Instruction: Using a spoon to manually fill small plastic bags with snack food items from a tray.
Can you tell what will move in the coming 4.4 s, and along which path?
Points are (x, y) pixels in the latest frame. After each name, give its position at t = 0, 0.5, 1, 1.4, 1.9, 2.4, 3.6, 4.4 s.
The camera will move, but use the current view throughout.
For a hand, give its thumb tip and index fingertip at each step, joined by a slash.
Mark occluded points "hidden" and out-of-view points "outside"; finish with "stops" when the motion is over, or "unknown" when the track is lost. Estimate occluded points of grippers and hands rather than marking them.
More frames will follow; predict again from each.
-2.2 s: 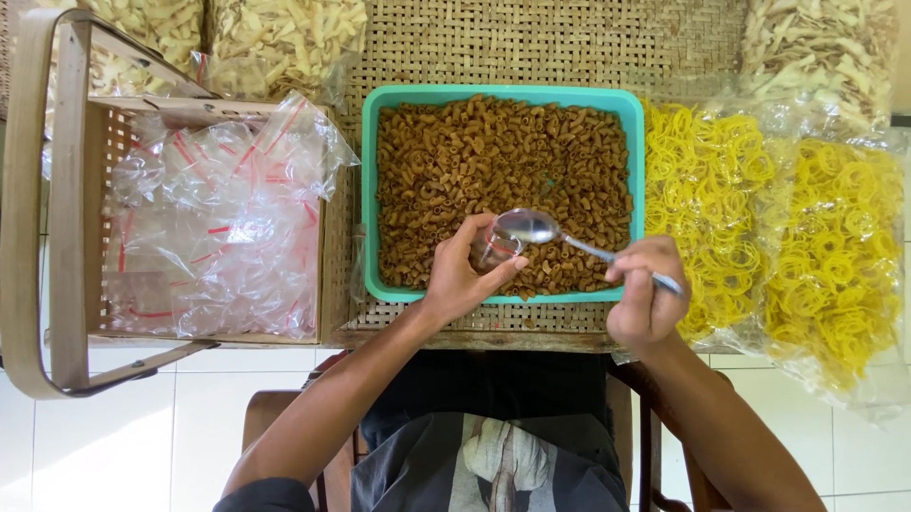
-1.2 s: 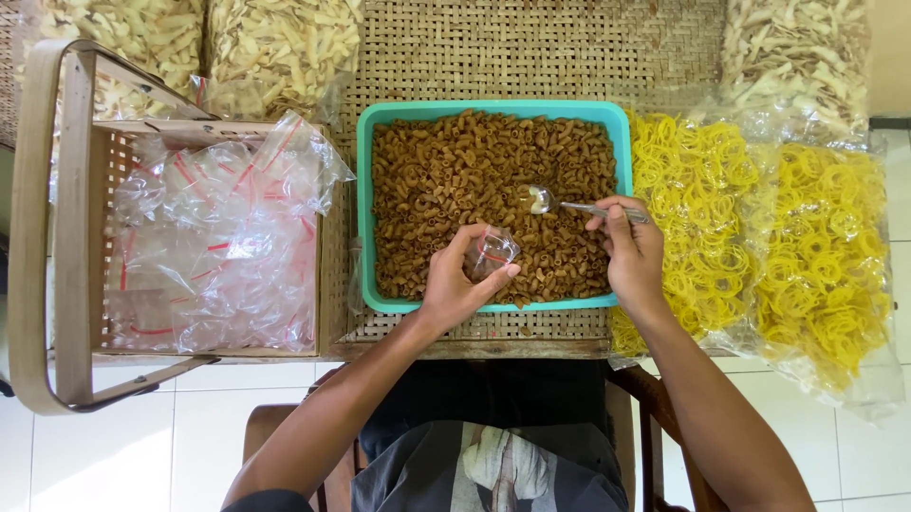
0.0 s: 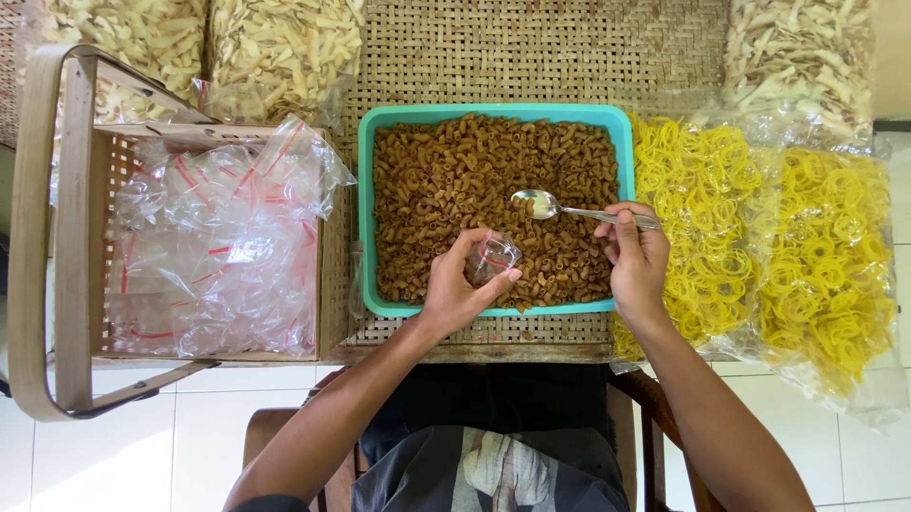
metal spoon: (576, 212) (564, 264) (580, 210) (594, 209) (586, 242) (559, 291) (541, 289) (573, 231)
left hand: (516, 274)/(498, 238) (514, 272)/(496, 237) (517, 271)/(499, 235) (517, 272)/(499, 236) (515, 268)/(496, 233) (500, 255)/(486, 230) stops
right hand: (630, 211)/(607, 211) (625, 279)/(604, 278) (620, 209)/(598, 209) (653, 211)/(626, 212) (665, 265)/(634, 258) (599, 287)/(576, 294) (575, 291)/(554, 292) (614, 232)/(592, 230)

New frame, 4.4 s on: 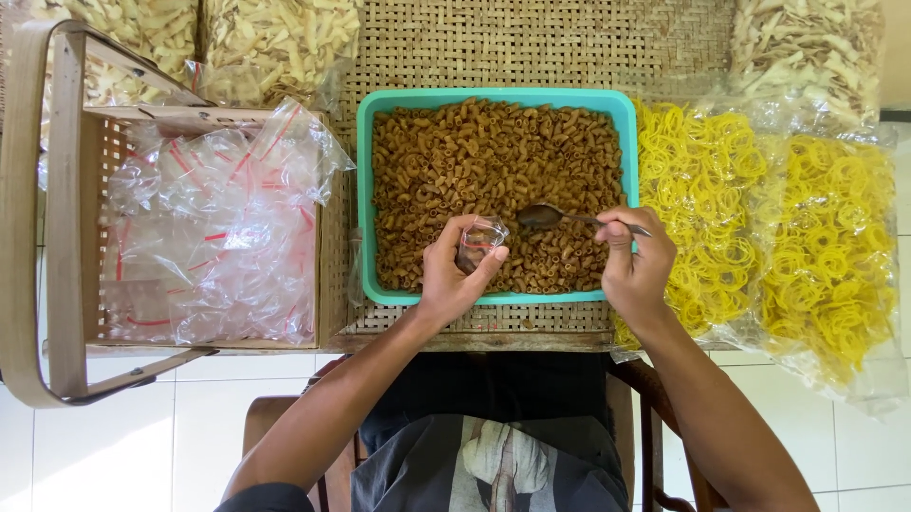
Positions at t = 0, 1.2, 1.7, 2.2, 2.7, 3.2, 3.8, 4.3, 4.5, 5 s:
metal spoon: (576, 219) (610, 208) (600, 199) (610, 197) (582, 241) (606, 196) (584, 237) (595, 197) (602, 196) (596, 227)
left hand: (503, 245)/(491, 224) (516, 258)/(499, 226) (518, 265)/(501, 232) (515, 264)/(498, 243) (523, 268)/(498, 233) (521, 271)/(496, 232) (522, 269)/(497, 227) (507, 247)/(503, 222) (510, 253)/(497, 227) (522, 270)/(495, 227)
right hand: (618, 220)/(596, 218) (680, 213)/(656, 217) (645, 207)/(622, 208) (670, 198)/(644, 202) (654, 250)/(627, 252) (658, 195)/(634, 199) (659, 249)/(633, 250) (646, 196)/(624, 199) (664, 197)/(640, 200) (663, 243)/(639, 242)

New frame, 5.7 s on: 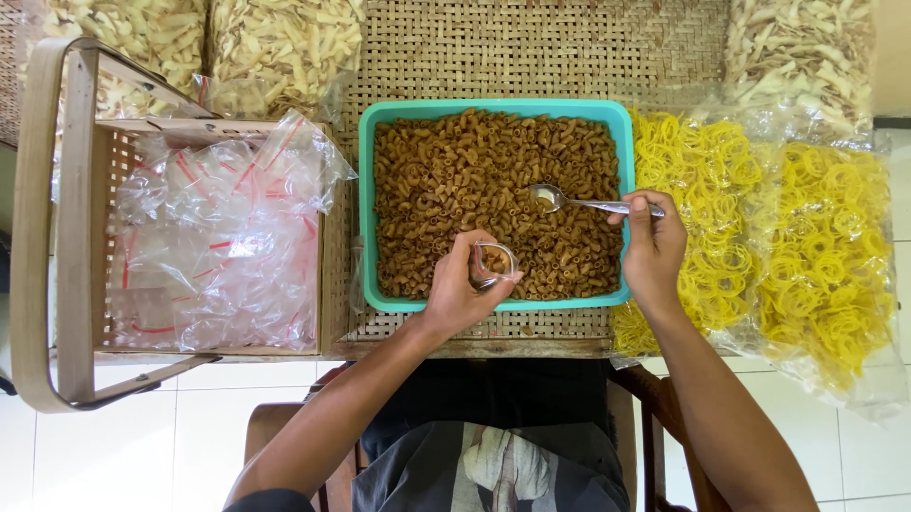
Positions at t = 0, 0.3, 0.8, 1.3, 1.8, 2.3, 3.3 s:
metal spoon: (589, 203) (599, 201) (607, 216) (592, 203) (568, 201) stops
small clear zip bag: (491, 263) (489, 263) (490, 258) (490, 253) (506, 265) (514, 266) (530, 272)
left hand: (512, 279)/(492, 246) (510, 269)/(495, 248) (517, 271)/(495, 243) (505, 268)/(497, 231) (529, 291)/(509, 241) (521, 278)/(515, 248) (515, 254)/(519, 253)
right hand: (641, 196)/(623, 199) (664, 199)/(643, 201) (687, 225)/(667, 228) (645, 199)/(637, 200) (583, 226)/(581, 218) (526, 269)/(517, 266) (541, 257)/(530, 255)

